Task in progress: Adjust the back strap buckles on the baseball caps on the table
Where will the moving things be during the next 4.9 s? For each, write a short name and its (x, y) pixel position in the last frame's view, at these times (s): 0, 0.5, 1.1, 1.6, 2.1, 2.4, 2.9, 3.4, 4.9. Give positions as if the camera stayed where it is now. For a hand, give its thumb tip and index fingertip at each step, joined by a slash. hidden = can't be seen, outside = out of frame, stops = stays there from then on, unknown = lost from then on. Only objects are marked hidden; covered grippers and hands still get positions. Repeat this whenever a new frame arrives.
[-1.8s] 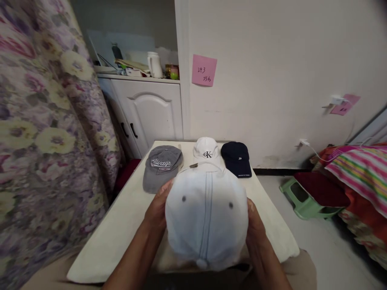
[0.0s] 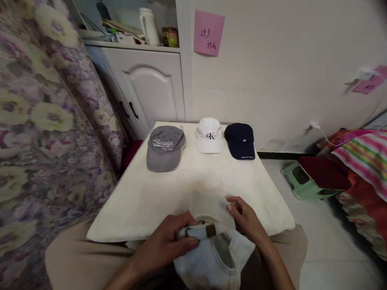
light blue baseball cap: (214, 246) (211, 226) (207, 236) (204, 239) (208, 241) (205, 244) (205, 239) (205, 237) (203, 237)
left hand: (198, 243)/(190, 244) (196, 212)/(190, 218) (200, 220)/(200, 220) (199, 218)/(199, 218) (200, 217)/(199, 213) (200, 218)/(200, 217) (200, 219)/(201, 218) (201, 226)/(199, 224) (205, 221)/(210, 221)
right hand: (228, 207)/(226, 205) (230, 190)/(228, 187) (205, 215)/(198, 207) (205, 222)/(203, 217) (206, 217)/(211, 218) (199, 227)/(206, 224) (207, 211)/(211, 215) (207, 215)/(203, 212) (220, 198)/(219, 214)

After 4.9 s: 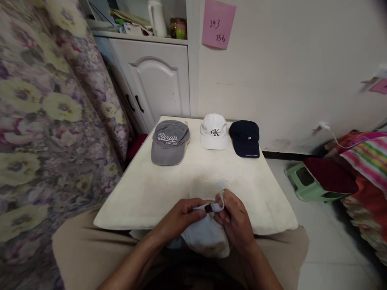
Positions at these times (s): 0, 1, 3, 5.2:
light blue baseball cap: (206, 229) (204, 230) (221, 217) (208, 191)
left hand: (208, 213)/(213, 214) (207, 215)/(201, 214) (190, 169)/(195, 171) (176, 172)/(179, 169)
right hand: (224, 192)/(222, 208) (209, 208)/(212, 216) unknown

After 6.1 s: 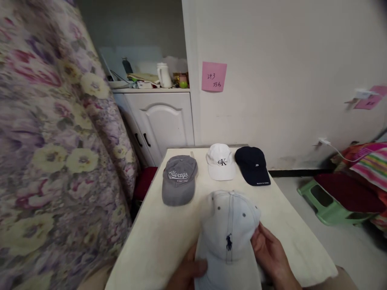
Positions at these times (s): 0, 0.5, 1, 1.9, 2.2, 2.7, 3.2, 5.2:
light blue baseball cap: (229, 240) (181, 146) (174, 175) (177, 178) (177, 178) (178, 178) stops
white CK baseball cap: (221, 162) (221, 162) (221, 162) (221, 162) (221, 162) (220, 160) (219, 160) (229, 224)
left hand: (208, 262)/(217, 229) (166, 159)/(169, 151) (164, 184)/(166, 176) (165, 188)/(161, 181) (162, 188)/(160, 181) stops
right hand: (256, 228)/(256, 220) (251, 233)/(250, 229) (249, 231)/(247, 228) (249, 227)/(246, 226) (234, 198)/(232, 195) (223, 176)/(224, 176) (225, 176)/(227, 177) (246, 192)/(243, 190)

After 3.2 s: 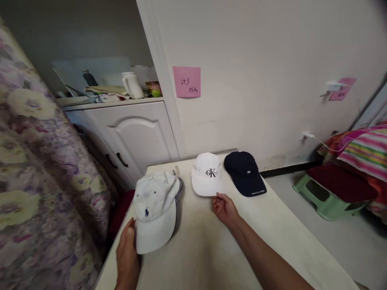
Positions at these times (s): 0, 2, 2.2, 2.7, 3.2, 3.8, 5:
white CK baseball cap: (207, 174) (230, 266) (236, 271) (256, 272) outside hidden hidden
right hand: (216, 193)/(218, 195) (242, 213)/(238, 210) (246, 213)/(240, 212) (268, 222)/(257, 213) (324, 275)/(293, 239) outside/(319, 286) outside

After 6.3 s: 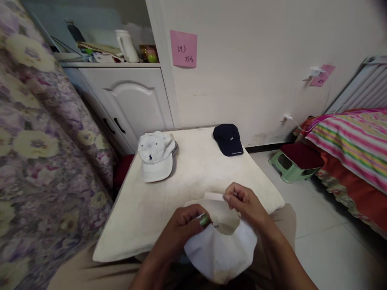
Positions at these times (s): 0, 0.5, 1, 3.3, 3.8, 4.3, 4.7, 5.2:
white CK baseball cap: (220, 243) (220, 236) (222, 227) (212, 224) (211, 223) (211, 225) (206, 223) (205, 225)
left hand: (209, 218)/(208, 226) (194, 202)/(193, 204) (189, 202)/(195, 198) (177, 201)/(188, 196) (182, 195)/(189, 193) (182, 197)/(188, 190) (182, 194)/(186, 191) (181, 195)/(183, 187)
right hand: (224, 195)/(229, 201) (257, 216)/(244, 212) (250, 194)/(241, 191) unknown

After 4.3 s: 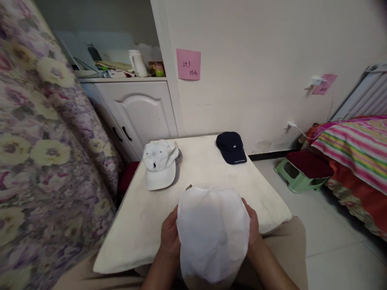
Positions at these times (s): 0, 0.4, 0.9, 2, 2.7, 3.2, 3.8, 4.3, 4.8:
white CK baseball cap: (213, 237) (209, 235) (207, 237) (211, 229) (210, 229) (214, 222) (198, 187) (154, 153) (155, 158)
left hand: (185, 206)/(190, 199) (184, 203)/(189, 200) (184, 205)/(185, 195) (188, 206)/(193, 204) (186, 203)/(196, 201) (196, 247)/(201, 229) (181, 207)/(183, 185) (143, 167)/(142, 156) (143, 171)/(142, 161)
right hand: (239, 200)/(230, 205) (240, 202)/(225, 205) (232, 219)/(222, 211) (231, 213)/(227, 200) (229, 209)/(226, 201) (232, 202)/(224, 198) (234, 210)/(230, 202) (229, 212)/(225, 208) (227, 213)/(224, 209)

